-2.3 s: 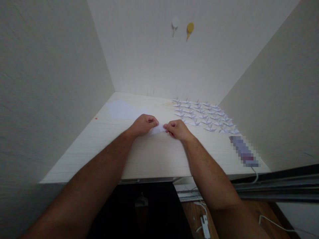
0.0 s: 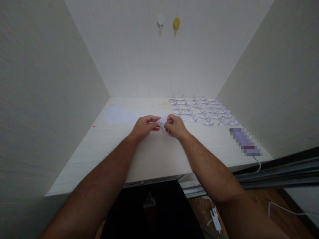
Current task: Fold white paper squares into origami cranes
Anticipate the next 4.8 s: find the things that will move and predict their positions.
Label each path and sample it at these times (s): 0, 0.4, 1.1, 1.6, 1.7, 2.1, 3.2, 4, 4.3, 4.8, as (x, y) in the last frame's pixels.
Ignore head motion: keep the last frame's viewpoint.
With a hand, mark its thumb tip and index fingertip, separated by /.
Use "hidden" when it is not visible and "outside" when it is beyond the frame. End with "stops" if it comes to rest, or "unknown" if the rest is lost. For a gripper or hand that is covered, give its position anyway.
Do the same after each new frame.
partly folded white origami paper: (163, 123) (163, 122) (163, 120) (163, 123) (163, 122) (160, 118) stops
left hand: (160, 124)/(160, 120) (159, 123)/(158, 121) (159, 123)/(157, 121) (160, 122)/(158, 122) (160, 123)/(157, 122) (158, 122)/(154, 117) stops
right hand: (165, 125)/(165, 124) (166, 123)/(170, 120) (162, 125)/(162, 124) (159, 128)/(159, 126) (158, 128)/(159, 127) (161, 122)/(162, 121) (162, 120)/(164, 118) (162, 120)/(164, 121) (162, 120)/(164, 122) (162, 119)/(163, 119)

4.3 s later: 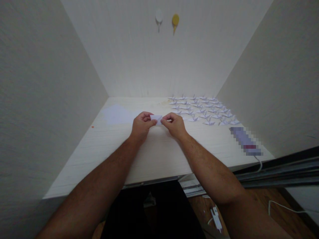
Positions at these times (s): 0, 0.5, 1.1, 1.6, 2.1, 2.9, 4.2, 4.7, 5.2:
partly folded white origami paper: (157, 119) (157, 119) (157, 120) (157, 120) (158, 120) (161, 119) (159, 130) (158, 125) (157, 120)
left hand: (158, 121)/(153, 116) (159, 122)/(154, 117) (159, 123)/(155, 117) (161, 122)/(157, 123) (162, 123)/(159, 124) (159, 121)/(157, 122) (162, 127)/(159, 126) (159, 123)/(156, 121) (157, 120)/(153, 120)
right hand: (161, 120)/(164, 121) (161, 119)/(163, 118) (162, 119)/(163, 119) (161, 119)/(163, 120) (162, 119)/(164, 121) (165, 116)/(166, 118) (158, 127)/(162, 128) (158, 125)/(161, 122) (159, 124)/(162, 126)

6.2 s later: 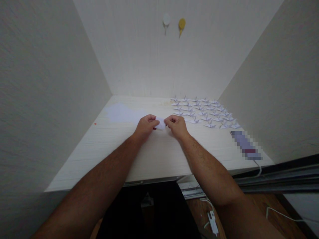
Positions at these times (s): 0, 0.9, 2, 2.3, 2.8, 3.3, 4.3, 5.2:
right hand: (165, 120)/(166, 124) (162, 121)/(165, 121) (162, 122)/(161, 120) (162, 124)/(162, 123) (163, 125)/(162, 123) (163, 122)/(164, 120) (161, 123)/(165, 126) (160, 125)/(165, 129)

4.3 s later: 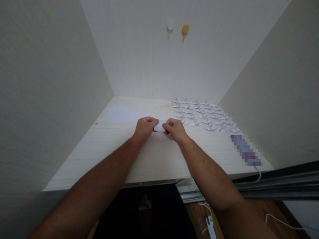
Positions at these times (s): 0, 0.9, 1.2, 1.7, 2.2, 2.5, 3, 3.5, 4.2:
left hand: (159, 121)/(157, 124) (162, 125)/(158, 127) (164, 127)/(161, 127) (160, 120)/(157, 126) (158, 117)/(157, 124) (162, 125)/(158, 126) (160, 124)/(158, 125) (161, 127)/(159, 124) (161, 125)/(158, 123)

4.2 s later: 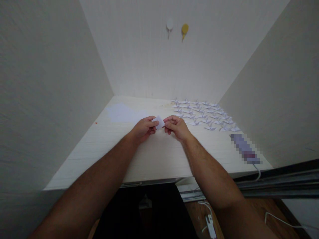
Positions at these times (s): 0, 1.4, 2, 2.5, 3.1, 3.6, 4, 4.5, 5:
partly folded white origami paper: (159, 122) (162, 128) (162, 131) (161, 127) (162, 127) (162, 126) (161, 126) (160, 123) (159, 122)
left hand: (161, 124)/(158, 123) (162, 128)/(160, 128) (162, 130)/(160, 132) (161, 126)/(160, 128) (161, 127)/(160, 128) (161, 126)/(159, 127) (161, 125)/(159, 126) (160, 122)/(157, 124) (159, 121)/(156, 123)

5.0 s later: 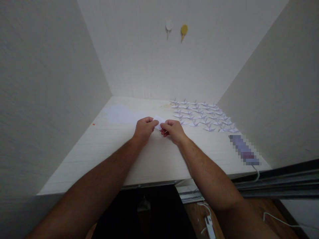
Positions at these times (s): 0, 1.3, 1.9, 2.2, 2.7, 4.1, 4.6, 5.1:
left hand: (158, 122)/(155, 125) (157, 120)/(154, 123) (159, 121)/(155, 123) (160, 121)/(155, 122) (159, 120)/(154, 124) (162, 124)/(161, 120) (159, 123)/(157, 116) (162, 125)/(160, 123)
right hand: (160, 125)/(164, 129) (159, 126)/(162, 129) (159, 126)/(163, 130) (158, 127)/(163, 131) (160, 127)/(164, 130) (164, 124)/(164, 123) (164, 123)/(163, 121) (162, 123)/(164, 124)

